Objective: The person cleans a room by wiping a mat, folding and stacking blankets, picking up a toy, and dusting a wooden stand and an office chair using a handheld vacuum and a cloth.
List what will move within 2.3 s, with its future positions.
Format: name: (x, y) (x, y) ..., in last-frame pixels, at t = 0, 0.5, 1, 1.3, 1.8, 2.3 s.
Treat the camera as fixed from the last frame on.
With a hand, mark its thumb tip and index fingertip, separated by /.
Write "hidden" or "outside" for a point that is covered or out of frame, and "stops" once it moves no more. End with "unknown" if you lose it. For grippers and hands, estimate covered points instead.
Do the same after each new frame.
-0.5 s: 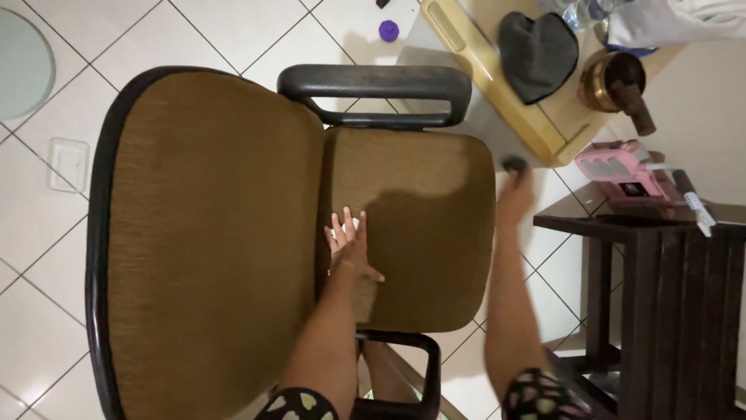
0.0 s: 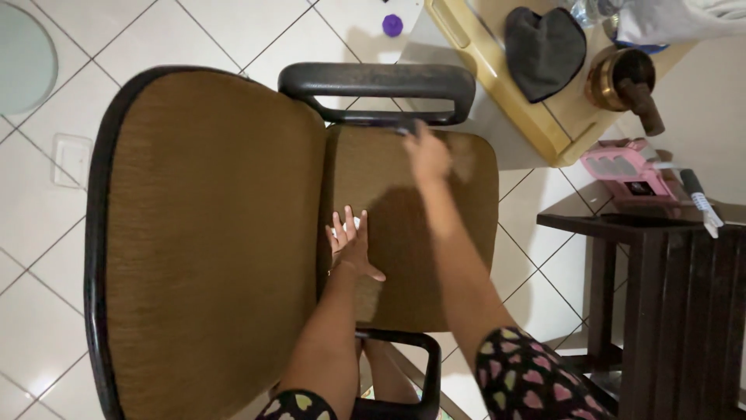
small black brush: (409, 128) (370, 186) (341, 208) (393, 215) (324, 208) (338, 143)
crumpled white cloth: (350, 225) (351, 222) (310, 205) (326, 229) (326, 267) (288, 256)
left hand: (382, 284)/(362, 214) (353, 235)/(363, 214) (313, 224)/(323, 206) (326, 242)/(335, 228) (326, 272)/(329, 274) (294, 265)/(296, 247)
right hand: (406, 140)/(415, 125) (374, 202)/(373, 177) (350, 218)/(350, 200) (398, 225)/(398, 207) (329, 214)/(326, 198) (340, 147)/(345, 130)

